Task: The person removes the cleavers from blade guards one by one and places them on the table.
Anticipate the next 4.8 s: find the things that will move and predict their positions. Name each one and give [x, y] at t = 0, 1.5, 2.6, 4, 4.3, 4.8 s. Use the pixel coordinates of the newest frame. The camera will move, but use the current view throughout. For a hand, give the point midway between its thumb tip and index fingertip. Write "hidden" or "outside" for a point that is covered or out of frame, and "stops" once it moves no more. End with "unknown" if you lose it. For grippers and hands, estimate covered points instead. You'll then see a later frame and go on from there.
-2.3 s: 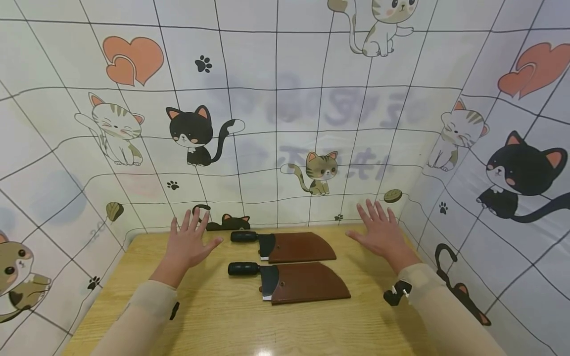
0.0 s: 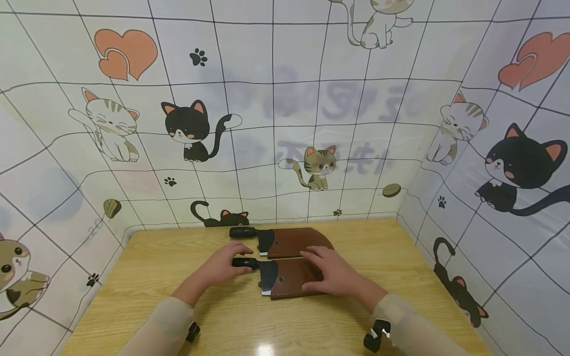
right hand: [305, 270] [290, 283] [293, 273] unknown

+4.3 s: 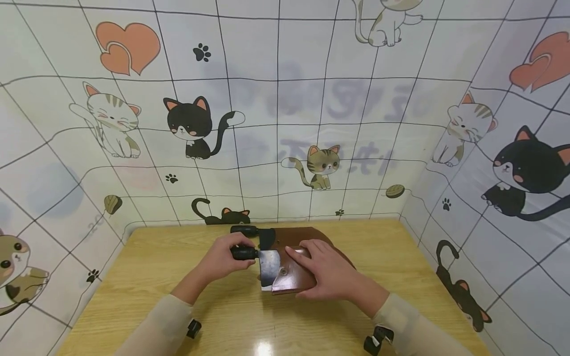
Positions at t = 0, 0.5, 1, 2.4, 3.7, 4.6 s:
brown leather blade guard: [308, 270] [309, 270] [309, 270] [310, 269] [319, 265] [320, 266]
right hand: [294, 273] [296, 273] [296, 273] [299, 271] [307, 269] [310, 269]

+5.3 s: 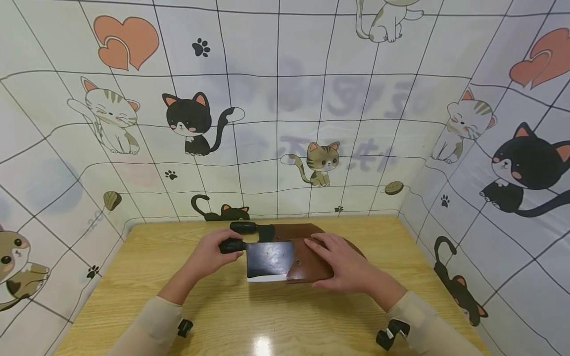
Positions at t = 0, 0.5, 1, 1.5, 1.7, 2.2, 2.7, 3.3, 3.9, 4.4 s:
black-handled cleaver: [265, 259] [262, 259] [260, 259] [258, 260] [256, 259] [251, 260] [247, 261] [240, 263] [237, 268] [236, 273]
brown leather blade guard: [322, 260] [325, 260] [326, 260] [329, 259] [330, 259] [333, 258] [338, 259] [343, 260] [346, 266] [344, 271]
left hand: [246, 248] [244, 249] [241, 249] [239, 249] [236, 249] [232, 249] [228, 250] [221, 252] [216, 257] [216, 261]
right hand: [311, 263] [313, 263] [315, 262] [317, 262] [318, 262] [321, 261] [326, 261] [333, 262] [335, 267] [334, 272]

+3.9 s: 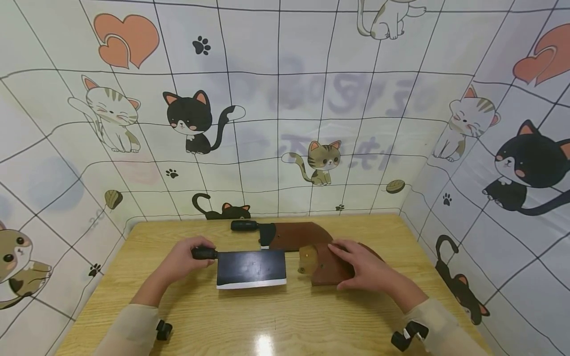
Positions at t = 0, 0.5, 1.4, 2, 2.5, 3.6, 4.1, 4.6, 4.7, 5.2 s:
brown leather blade guard: [347, 265] [345, 269] [342, 275] stops
left hand: [217, 255] [217, 260] [216, 264] [216, 266] [218, 263] [250, 228] [258, 224] stops
right hand: [336, 266] [335, 271] [330, 276] [331, 279] [330, 273] [301, 237] [288, 234] [282, 236] stops

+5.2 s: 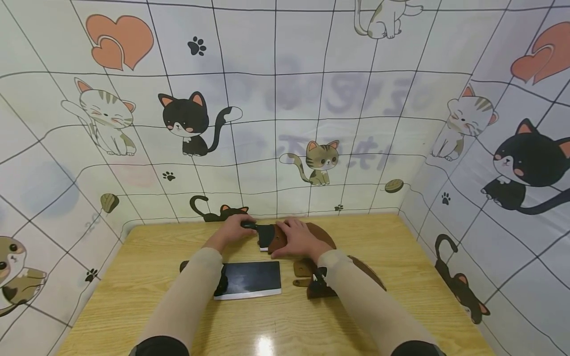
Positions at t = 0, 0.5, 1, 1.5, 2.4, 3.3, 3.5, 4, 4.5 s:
brown leather blade guard: [300, 238] [301, 237] [301, 234] [302, 232] [303, 228] [306, 228] [306, 228] [307, 228] hidden
left hand: [259, 227] [259, 227] [257, 223] [258, 222] [257, 218] [253, 218] stops

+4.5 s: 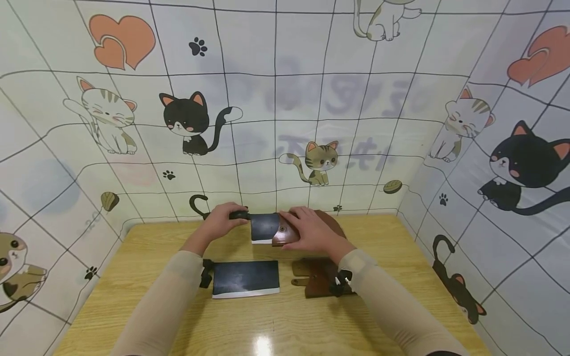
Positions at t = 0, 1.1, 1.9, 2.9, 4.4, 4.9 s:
black-handled cleaver: [265, 225] [257, 226] [255, 226] [251, 227] [237, 230] [233, 235]
brown leather blade guard: hidden [314, 228] [316, 227] [321, 226] [333, 225] [335, 228]
left hand: [251, 216] [241, 217] [238, 218] [232, 218] [218, 222] [215, 226]

